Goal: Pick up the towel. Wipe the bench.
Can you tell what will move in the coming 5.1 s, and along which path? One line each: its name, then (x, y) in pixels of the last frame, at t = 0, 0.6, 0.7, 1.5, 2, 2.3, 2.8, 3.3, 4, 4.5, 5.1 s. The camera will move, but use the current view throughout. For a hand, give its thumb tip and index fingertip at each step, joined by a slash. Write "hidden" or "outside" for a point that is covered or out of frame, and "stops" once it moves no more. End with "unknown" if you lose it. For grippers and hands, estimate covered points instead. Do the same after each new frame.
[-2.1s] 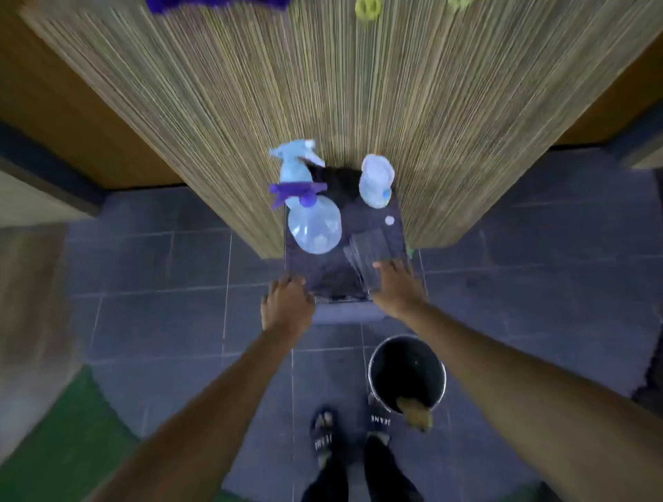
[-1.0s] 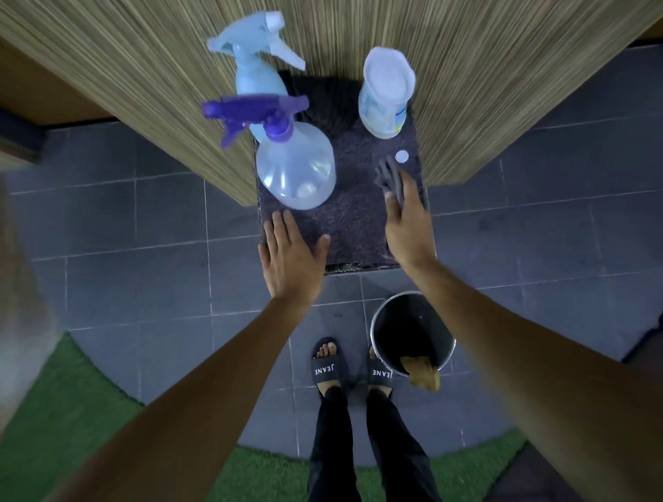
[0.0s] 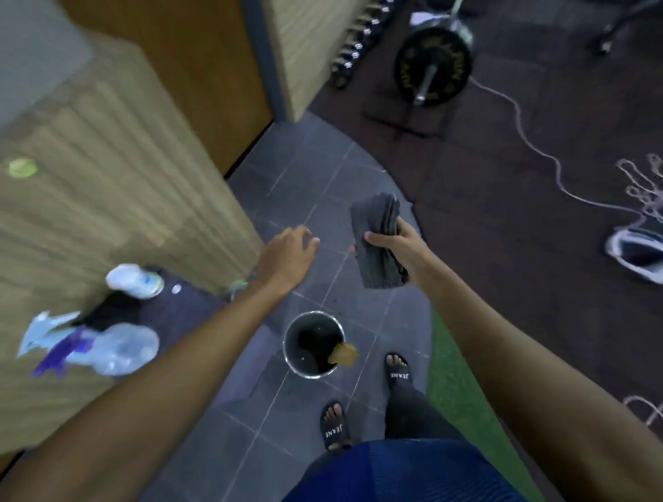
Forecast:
folded grey towel: (377, 240) (659, 199) outside outside outside outside outside outside outside outside outside
left hand: (323, 236)/(316, 235) (596, 161)/(583, 158) (612, 148)/(599, 146) outside outside outside outside outside outside outside outside
right hand: (372, 237)/(374, 225) (640, 198)/(653, 184) (655, 188)/outside outside outside outside outside outside outside outside outside

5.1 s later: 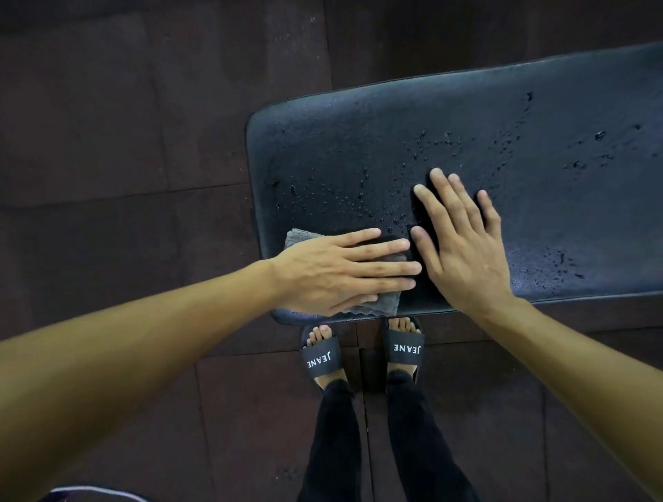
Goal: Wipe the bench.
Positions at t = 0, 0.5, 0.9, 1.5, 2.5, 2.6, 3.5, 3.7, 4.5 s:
folded grey towel: (347, 274) (344, 241) (328, 204) (303, 221) (298, 219) (311, 256) (427, 245) (477, 186) (473, 105)
left hand: (374, 289)/(408, 268) (366, 247)/(399, 223) (364, 209)/(373, 167) (334, 212)/(315, 169) (313, 207)/(280, 175) (327, 241)/(293, 210) (455, 228)/(427, 191) (504, 166)/(491, 121) (490, 80)/(463, 44)
right hand: (423, 225)/(430, 183) (421, 224)/(428, 183) (420, 225)/(428, 184) (388, 163)/(402, 117) (446, 162)/(464, 116) (495, 176)/(515, 133) (537, 208)/(547, 164) (550, 204)/(550, 162) (563, 202)/(555, 163)

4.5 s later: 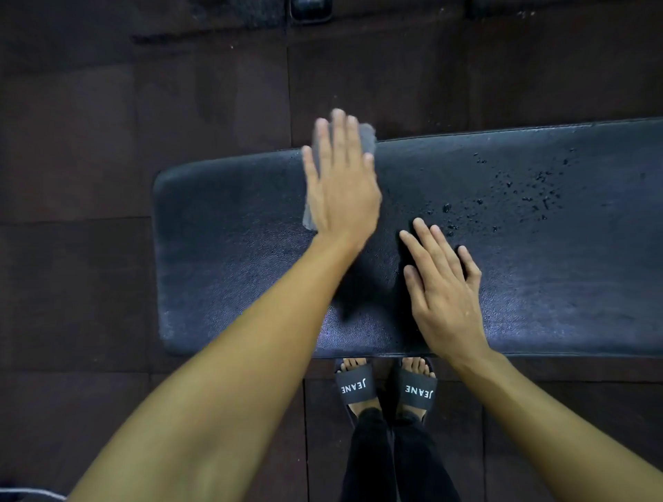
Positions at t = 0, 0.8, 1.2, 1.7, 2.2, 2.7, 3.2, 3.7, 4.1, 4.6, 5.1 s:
folded grey towel: (340, 176) (357, 259) (376, 192) (442, 304) (499, 295) (552, 249) (529, 284) (633, 301) (573, 162) (636, 291) outside
left hand: (348, 158)/(327, 126) (284, 248)/(274, 217) (294, 249)/(284, 215) (349, 245)/(339, 210) (334, 253)/(333, 217) (410, 260)/(406, 221) (456, 263)/(442, 225) (453, 263)/(439, 226) (464, 236)/(449, 200) (468, 240)/(454, 202) (598, 245)/(582, 205)
right hand: (413, 267)/(408, 230) (342, 256)/(352, 217) (353, 189)/(360, 147) (409, 313)/(415, 273) (462, 299)/(475, 260) (522, 245)/(533, 204) (496, 278)/(491, 240) (590, 299)/(600, 258) (543, 159)/(541, 118) (588, 285)/(596, 245) outside

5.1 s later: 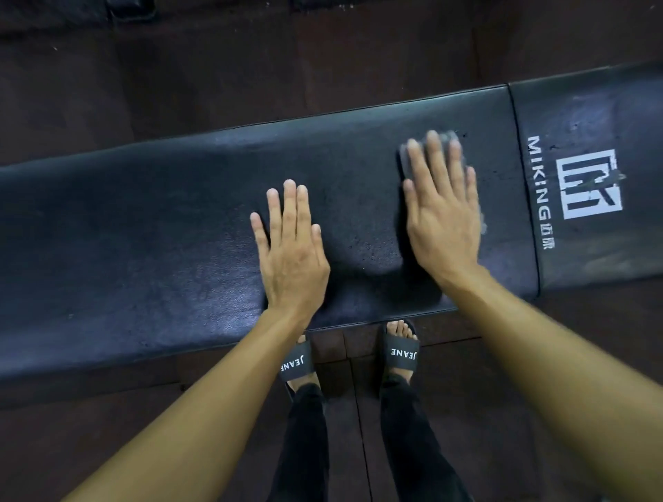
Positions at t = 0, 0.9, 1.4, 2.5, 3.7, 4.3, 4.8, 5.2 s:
folded grey towel: (441, 186) (499, 202) (448, 173) (611, 208) outside (659, 106) outside outside
left hand: (307, 226)/(292, 191) (296, 224)/(282, 189) (295, 221)/(281, 187) (478, 216)/(471, 183) (477, 200)/(479, 161) stops
right hand: (416, 184)/(423, 145) (465, 211)/(474, 171) (420, 172)/(422, 134) (631, 209)/(638, 163) (621, 191)/(640, 153) (637, 94)/(642, 60) outside (641, 209)/(654, 172)

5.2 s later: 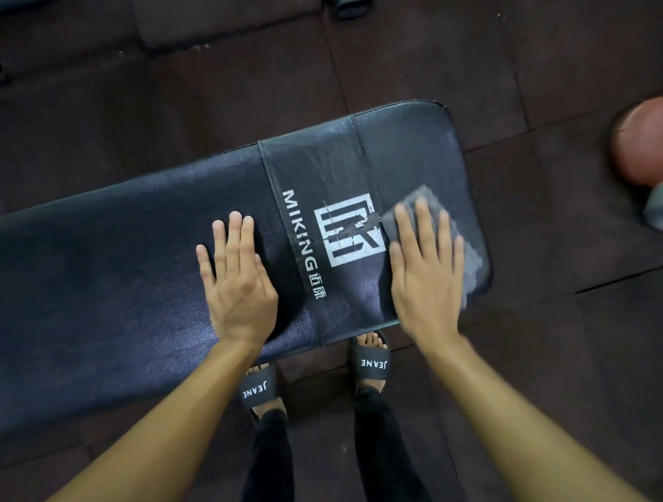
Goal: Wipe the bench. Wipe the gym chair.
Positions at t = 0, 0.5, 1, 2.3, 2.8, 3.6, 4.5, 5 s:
folded grey towel: (435, 246) (426, 129) (422, 215) hidden hidden hidden hidden hidden
right hand: (401, 248)/(409, 211) (386, 105)/(396, 79) (388, 222)/(404, 178) unknown

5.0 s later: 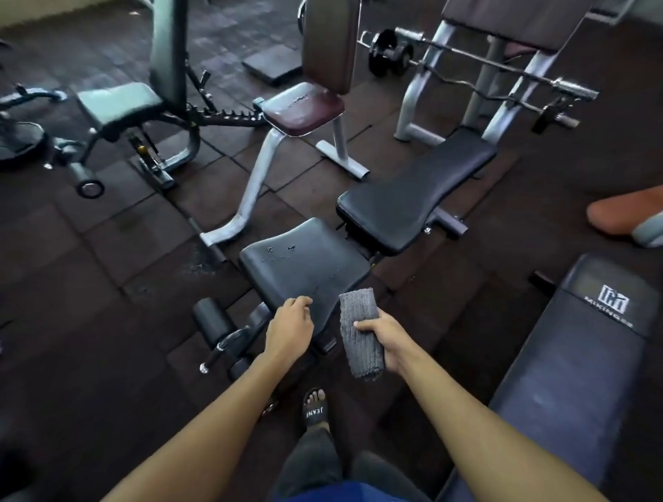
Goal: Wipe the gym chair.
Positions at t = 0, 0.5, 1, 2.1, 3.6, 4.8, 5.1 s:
folded grey towel: (362, 333) (330, 276) (300, 299) (288, 302) (273, 257) (306, 300) (305, 272)
left hand: (303, 307)/(309, 300) (284, 276)/(286, 272) (285, 326)/(279, 318) (282, 293)/(265, 301) (278, 251)/(261, 249) (310, 295)/(294, 288) (314, 266)/(298, 261)
right hand: (355, 330)/(350, 311) (328, 278)/(316, 269) (295, 312)/(283, 297) (317, 270)/(314, 264) (325, 243)/(324, 232) (337, 253)/(342, 241) (344, 242)/(341, 238)

